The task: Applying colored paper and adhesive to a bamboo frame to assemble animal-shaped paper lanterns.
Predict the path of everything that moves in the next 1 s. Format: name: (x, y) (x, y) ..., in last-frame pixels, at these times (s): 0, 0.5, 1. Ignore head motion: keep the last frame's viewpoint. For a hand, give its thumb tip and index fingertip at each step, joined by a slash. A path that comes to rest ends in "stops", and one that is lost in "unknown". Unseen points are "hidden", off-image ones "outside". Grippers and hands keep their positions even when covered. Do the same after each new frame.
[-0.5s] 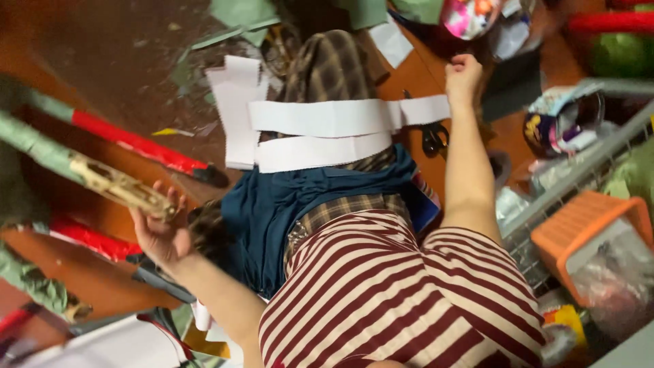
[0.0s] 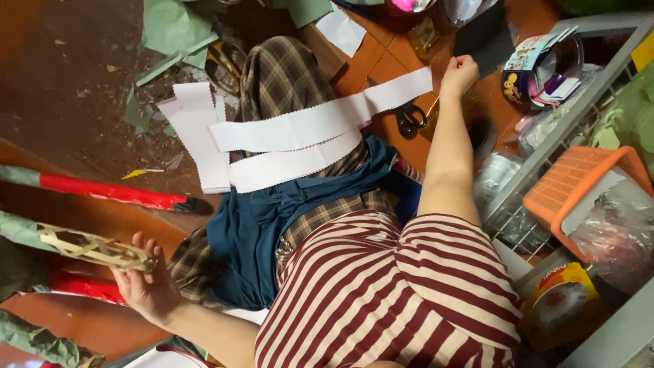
bamboo animal lantern frame with green and red paper: (61, 241) (68, 237) (70, 231)
black paper sheet: (484, 45) (497, 57) (478, 55)
left hand: (126, 267)/(115, 249) (142, 261)/(121, 246) (131, 267)/(131, 241)
right hand: (453, 55)/(456, 58) (468, 52)/(466, 51) (455, 63)/(455, 59)

